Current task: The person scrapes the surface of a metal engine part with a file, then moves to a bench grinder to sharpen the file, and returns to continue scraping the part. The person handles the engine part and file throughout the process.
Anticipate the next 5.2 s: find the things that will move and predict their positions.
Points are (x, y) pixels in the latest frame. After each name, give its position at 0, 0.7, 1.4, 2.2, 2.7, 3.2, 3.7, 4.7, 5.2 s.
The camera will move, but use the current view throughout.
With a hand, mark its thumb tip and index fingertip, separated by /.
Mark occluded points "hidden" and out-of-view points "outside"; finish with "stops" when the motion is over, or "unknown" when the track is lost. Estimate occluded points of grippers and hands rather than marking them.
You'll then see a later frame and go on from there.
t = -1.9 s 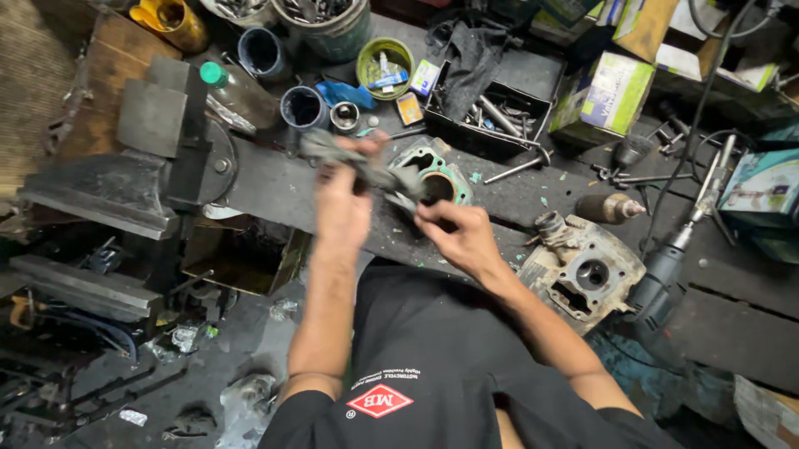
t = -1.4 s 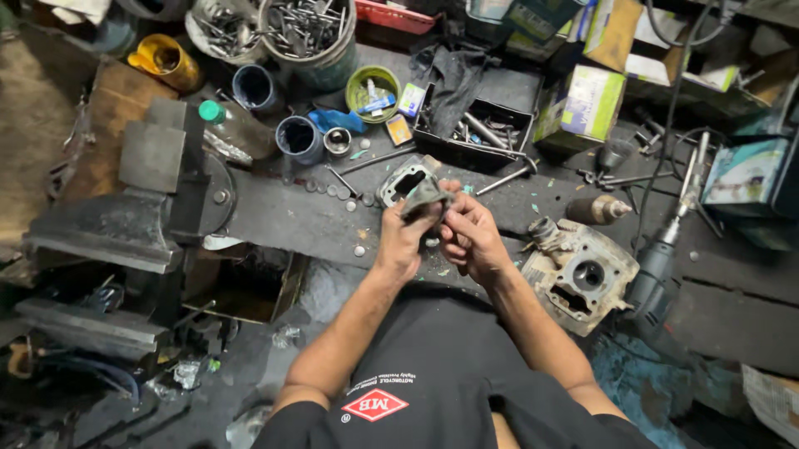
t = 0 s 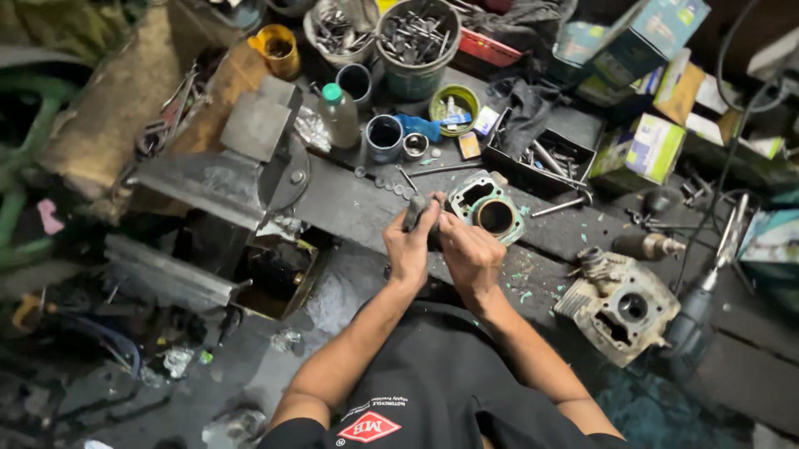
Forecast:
grey cloth rag: (417, 212) (390, 191) (390, 191) hidden hidden hidden hidden hidden hidden
small metal file with yellowish handle: (438, 224) (486, 270) (386, 378) outside outside outside outside outside outside
left hand: (435, 208)/(437, 198) (419, 243)/(399, 218) (349, 393)/(307, 380) outside outside outside outside outside outside
right hand: (444, 224)/(444, 219) (478, 260)/(481, 259) (365, 358)/(370, 368) outside outside outside outside outside outside

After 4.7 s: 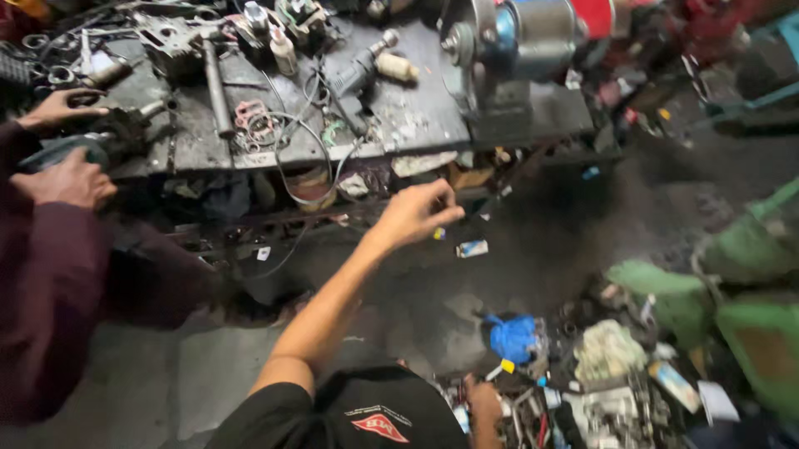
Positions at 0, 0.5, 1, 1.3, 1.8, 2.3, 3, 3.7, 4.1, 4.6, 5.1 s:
small metal file with yellowish handle: (488, 378) (534, 292) (574, 218) (595, 178) (613, 82) (597, 95) (591, 92) (606, 85) (604, 86) (591, 90) (596, 86)
left hand: (457, 216)/(445, 207) outside outside outside (625, 92)/(604, 86) (602, 107)/(595, 109) (596, 105)/(587, 107) (620, 88)/(604, 87) (617, 89)/(602, 90) (597, 102)/(588, 99) (607, 98)/(597, 95)
right hand: (468, 365)/(478, 384) (505, 228)/(509, 257) (534, 193)/(535, 209) (593, 166)/(591, 173) (621, 77)/(614, 78) (601, 80)/(599, 78) (597, 72)/(596, 71) (605, 75)/(604, 72) (605, 74)/(603, 71) (596, 75)/(597, 72) (597, 76)/(596, 73)

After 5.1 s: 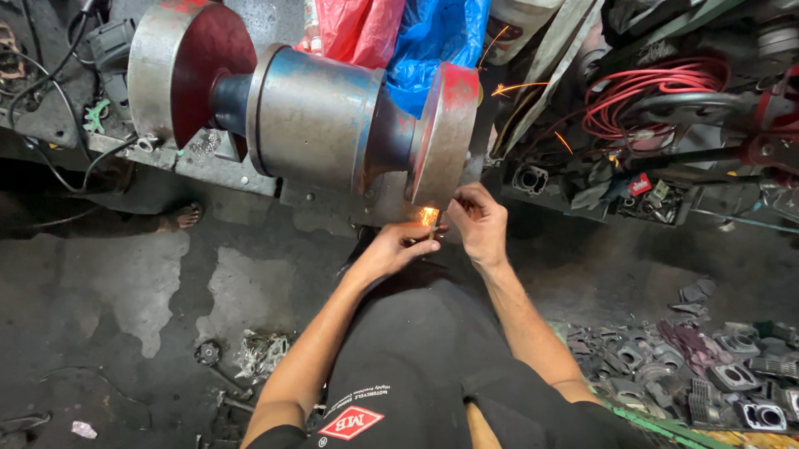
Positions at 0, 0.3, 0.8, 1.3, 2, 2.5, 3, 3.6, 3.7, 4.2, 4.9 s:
small metal file with yellowish handle: (441, 218) (443, 226) (438, 223) (435, 218) (445, 227) (437, 221) (437, 217) (440, 222) (441, 220) (454, 230) (436, 219)
left hand: (438, 247)/(444, 228) (441, 253)/(440, 233) (435, 248)/(437, 228) (433, 239)/(439, 217) (444, 250)/(440, 238) (432, 246)/(435, 227) (434, 240)/(435, 225) (442, 246)/(445, 226) (444, 244)/(442, 239) (432, 254)/(433, 239) (428, 229)/(440, 223)
right hand: (450, 205)/(452, 200) (457, 210)/(459, 205) (454, 205)/(457, 205) (451, 198)/(452, 199) (458, 209)/(459, 207) (456, 204)/(460, 197) (454, 201)/(455, 199) (453, 201)/(453, 201) (453, 204)/(454, 202) (471, 228)/(467, 224) (448, 206)/(451, 201)

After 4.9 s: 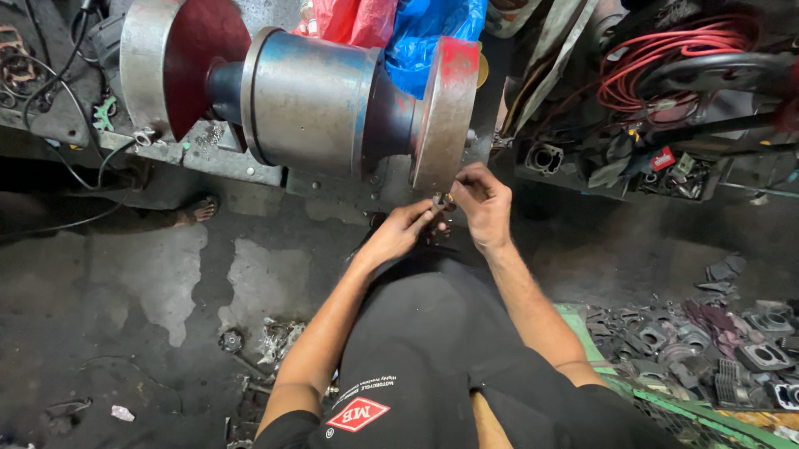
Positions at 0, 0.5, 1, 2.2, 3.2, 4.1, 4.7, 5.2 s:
small metal file with yellowish handle: (442, 202) (442, 202) (446, 205) (442, 200) (466, 210) (448, 198) stops
left hand: (434, 213)/(446, 207) (441, 211)/(456, 208) (442, 217)/(451, 219) (436, 215)/(443, 205) (450, 234)/(450, 221) (436, 215)/(445, 207) (439, 213)/(448, 196) (444, 215)/(445, 216)
right hand: (453, 188)/(456, 183) (454, 183)/(453, 181) (453, 188)/(454, 188) (455, 183)/(458, 179) (486, 198)/(485, 192) (458, 185)/(462, 181) (457, 180)/(459, 177) (456, 184)/(456, 179)

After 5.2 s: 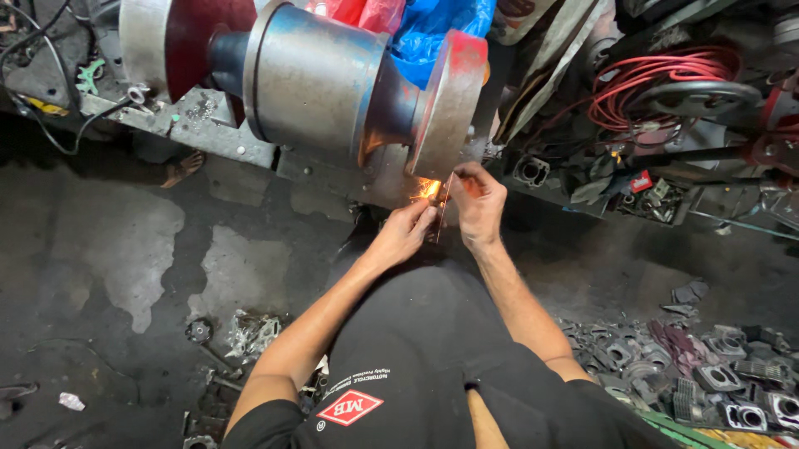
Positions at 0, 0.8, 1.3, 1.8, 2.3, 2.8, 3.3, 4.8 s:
small metal file with yellowish handle: (441, 196) (440, 189) (438, 190) (438, 196) (469, 226) (393, 252) (118, 285) outside
left hand: (434, 211)/(435, 212) (430, 208)/(431, 203) (432, 208)/(436, 199) (437, 214)/(442, 210) (443, 258)/(442, 224) (376, 277)/(376, 258) (126, 299)/(118, 281) outside
right hand: (449, 179)/(450, 175) (452, 178)/(456, 174) (451, 176)/(452, 171) (450, 178)/(451, 173) (492, 219)/(489, 212) (397, 254)/(400, 244) (133, 242)/(121, 231) outside

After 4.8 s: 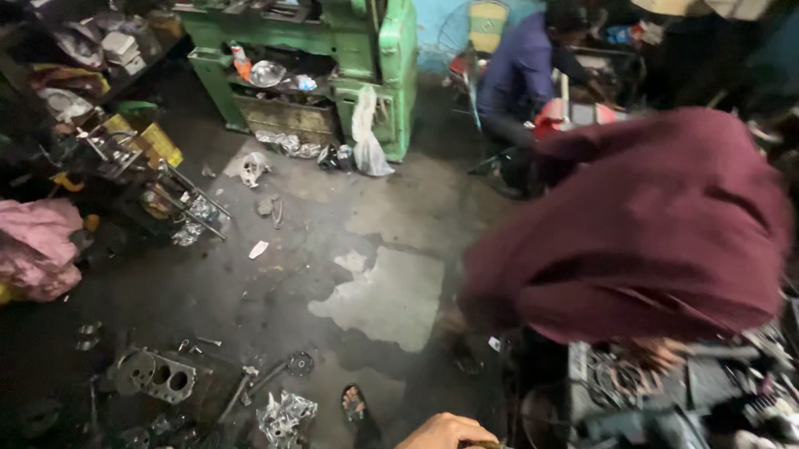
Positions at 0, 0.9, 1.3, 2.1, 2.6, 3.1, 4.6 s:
small metal file with yellowish handle: (484, 444) (249, 229) (234, 154) (208, 82) (180, 50) (160, 26) hidden
left hand: (487, 448)/(498, 443) (243, 230)/(258, 232) (233, 153)/(241, 154) (155, 64)/(158, 67) (126, 31)/(131, 34) outside outside
right hand: (706, 422)/(721, 422) (360, 305)/(368, 315) (301, 202)/(308, 205) (201, 71)/(203, 79) (197, 66)/(203, 70) (154, 24)/(160, 29) outside

